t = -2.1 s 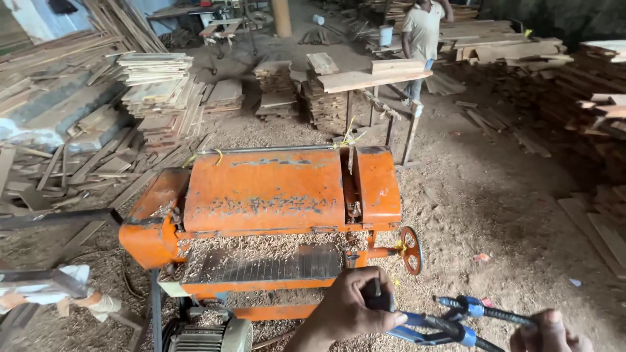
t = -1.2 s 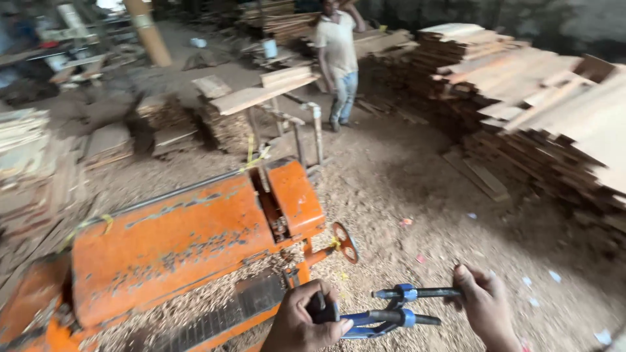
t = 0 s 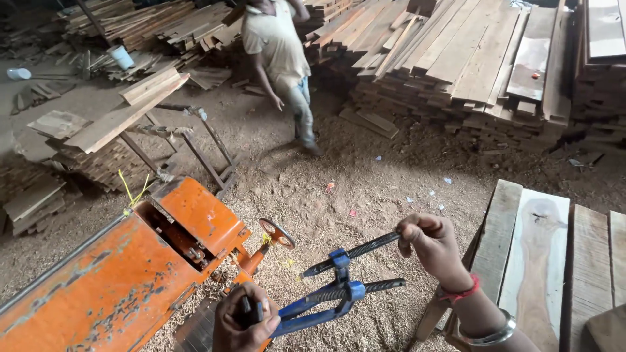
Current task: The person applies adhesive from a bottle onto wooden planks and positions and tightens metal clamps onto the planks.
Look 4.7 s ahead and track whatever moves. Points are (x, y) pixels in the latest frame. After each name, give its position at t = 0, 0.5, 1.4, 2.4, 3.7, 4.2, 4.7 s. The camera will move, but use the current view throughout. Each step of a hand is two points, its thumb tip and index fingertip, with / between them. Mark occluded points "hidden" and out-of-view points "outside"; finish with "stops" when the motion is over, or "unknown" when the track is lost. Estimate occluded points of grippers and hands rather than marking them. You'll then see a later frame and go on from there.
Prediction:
blue metal C-clamp: (315, 293) (333, 282) (375, 262) outside (409, 273) (423, 253) (429, 240)
blue metal C-clamp: (315, 315) (334, 302) (383, 266) (465, 261) (490, 255) stops
stained white plastic bottle with red cap: (608, 332) (608, 332) (608, 332) (608, 332) (608, 332) (622, 328) (592, 268)
left hand: (273, 321)/(261, 311) (297, 303)/(285, 293) (343, 266)/(335, 259) (430, 258)/(430, 269) (363, 253)/(369, 270) (417, 234)/(418, 238) (431, 222)/(430, 225)
right hand: (407, 234)/(397, 229) (423, 228)/(413, 217) (485, 239)/(463, 245) outside outside (588, 326)/outside (574, 288)/(624, 259)

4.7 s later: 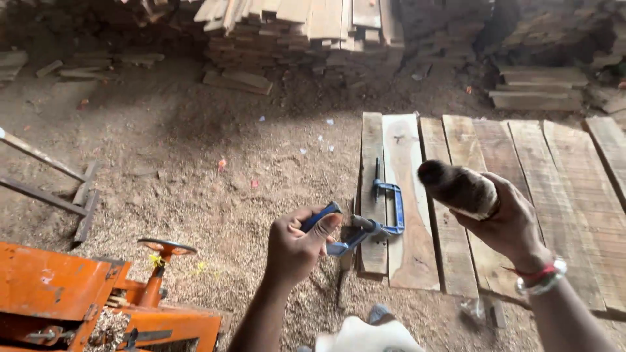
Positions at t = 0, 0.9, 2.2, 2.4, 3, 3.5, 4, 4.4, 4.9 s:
blue metal C-clamp: (338, 235) (340, 237) (340, 237) (338, 237) (334, 235) (332, 231) (333, 232) (332, 233) (325, 243)
stained white plastic bottle with red cap: (460, 190) (421, 204) (422, 210) (429, 210) (417, 211) (413, 210) (408, 211) (409, 213) (450, 208)
left hand: (333, 218)/(333, 216) (334, 216)/(340, 213) (331, 216)/(339, 213) (325, 217)/(334, 216) (329, 209)/(333, 212) (326, 207)/(332, 206) (330, 207)/(335, 208) (327, 208)/(332, 212) (322, 213)/(321, 203)
right hand: (455, 211)/(477, 175) (457, 213)/(451, 171) (454, 218)/(452, 175) (454, 220)/(453, 178) (447, 212)/(441, 177) (448, 211)/(438, 178) (450, 211)/(437, 178) (447, 216)/(440, 179) (442, 217)/(466, 195)

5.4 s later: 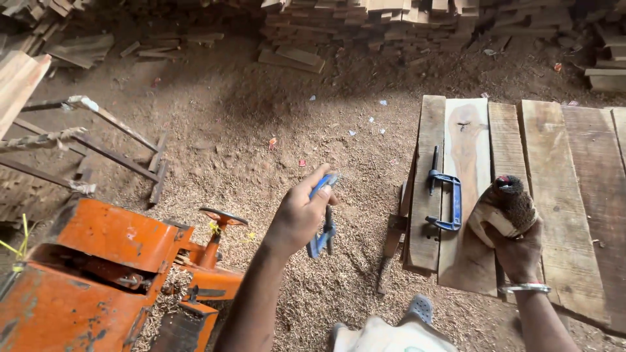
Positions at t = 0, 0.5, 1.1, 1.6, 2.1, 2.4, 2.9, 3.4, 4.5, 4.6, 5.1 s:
blue metal C-clamp: (322, 220) (324, 223) (318, 248) (317, 253) (320, 253) (320, 252) (319, 256) (320, 254) (321, 247) (322, 247) (309, 216)
stained white plastic bottle with red cap: (503, 209) (498, 197) stops
left hand: (328, 186)/(329, 165) (324, 195)/(333, 173) (303, 220)/(311, 192) (297, 232)/(307, 201) (293, 233)/(302, 201) (291, 232)/(301, 201) (289, 236)/(297, 205) (292, 236)/(300, 206) (284, 226)/(294, 196) (282, 223)/(294, 194) (270, 190)/(280, 153)
right hand: (487, 224)/(519, 210) (488, 249)/(522, 236) (370, 260)/(365, 246) (381, 249)/(371, 256) (384, 242)/(371, 252) (387, 237)/(374, 253) (383, 246)/(373, 250) (384, 240)/(375, 255) (393, 236)/(375, 242) (393, 241)/(377, 236) (383, 219)/(373, 238)

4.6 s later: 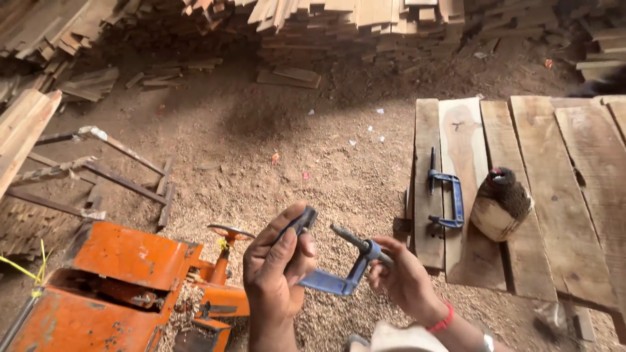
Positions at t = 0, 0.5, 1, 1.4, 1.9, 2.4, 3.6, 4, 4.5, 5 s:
blue metal C-clamp: (326, 261) (312, 231) (310, 217) (292, 200) (300, 193) (308, 194) (328, 189) (329, 189) (324, 185) (321, 181)
stained white plastic bottle with red cap: (501, 204) (501, 204) (501, 204) (501, 204) (473, 205) (468, 188) (429, 162) (427, 162) (432, 176) (432, 178)
left hand: (287, 236)/(296, 209) (274, 206)/(282, 173) (263, 188)/(285, 163) (257, 178)/(276, 155) (275, 170)/(291, 148) (289, 169)/(304, 148) (309, 161)/(324, 142) (310, 161)/(326, 141) (306, 157)/(323, 136) (303, 153)/(319, 132)
right hand: (395, 253)/(379, 249) (383, 233)/(375, 251) (378, 225)/(364, 227) (408, 238)/(408, 229) (434, 218)/(490, 204) (438, 202)/(468, 179) (431, 168)/(413, 129) (431, 167)/(411, 129) (437, 182)/(422, 146) (441, 187)/(426, 151)

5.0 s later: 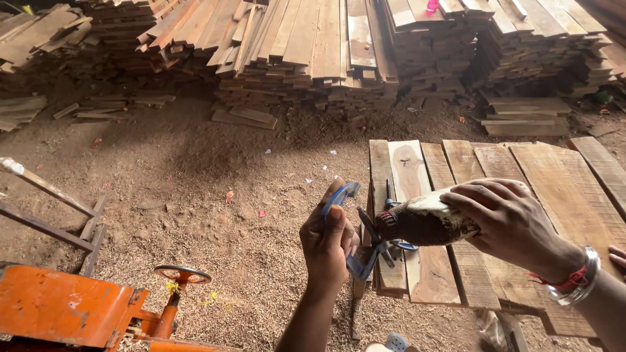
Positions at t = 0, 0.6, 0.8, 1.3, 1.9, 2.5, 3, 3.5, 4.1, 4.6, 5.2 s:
blue metal C-clamp: (354, 238) (351, 236) (351, 235) (349, 237) (349, 236) (348, 235) (335, 237) (326, 235) (317, 243) (310, 244) (305, 240)
stained white plastic bottle with red cap: (430, 217) (431, 218) (430, 216) (430, 219) (428, 220) (428, 218) (453, 221) (453, 210) (454, 197) (440, 196) (431, 192)
left hand: (337, 211)/(340, 184) (335, 210)/(338, 183) (336, 211)/(339, 184) (333, 211)/(337, 183) (321, 210)/(329, 185) (314, 211)/(323, 185) (311, 214)/(318, 185) (310, 219)/(312, 187) (293, 220)/(298, 198) (282, 228)/(289, 216) (276, 226)/(282, 199)
right hand: (455, 231)/(443, 199) (455, 229)/(443, 201) (455, 230)/(443, 200) (454, 236)/(446, 199) (450, 236)/(442, 199) (445, 237)/(442, 196) (450, 228)/(466, 214) (431, 259)/(451, 241) (438, 194)/(469, 201) (430, 206)/(454, 195) (428, 227)/(442, 200)

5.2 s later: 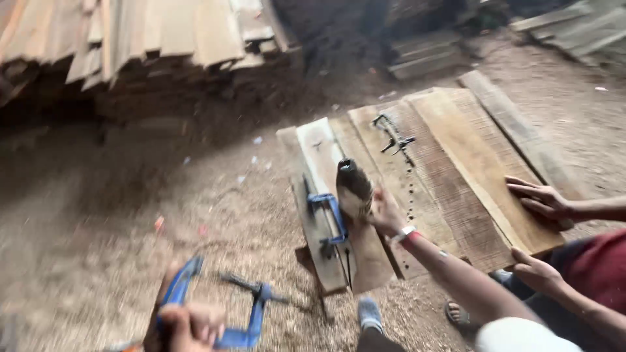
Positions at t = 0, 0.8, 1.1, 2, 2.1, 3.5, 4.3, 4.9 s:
blue metal C-clamp: (213, 313) outside outside outside outside outside outside outside
stained white plastic bottle with red cap: (354, 192) (372, 179) (372, 179) (372, 179) (372, 179) (372, 179) (372, 179) hidden
left hand: (165, 316)/(176, 270) outside outside outside outside outside outside outside
right hand: (361, 226)/(366, 196) outside/(485, 341) outside outside outside outside (316, 324)/(310, 320) (294, 299)/(287, 323)

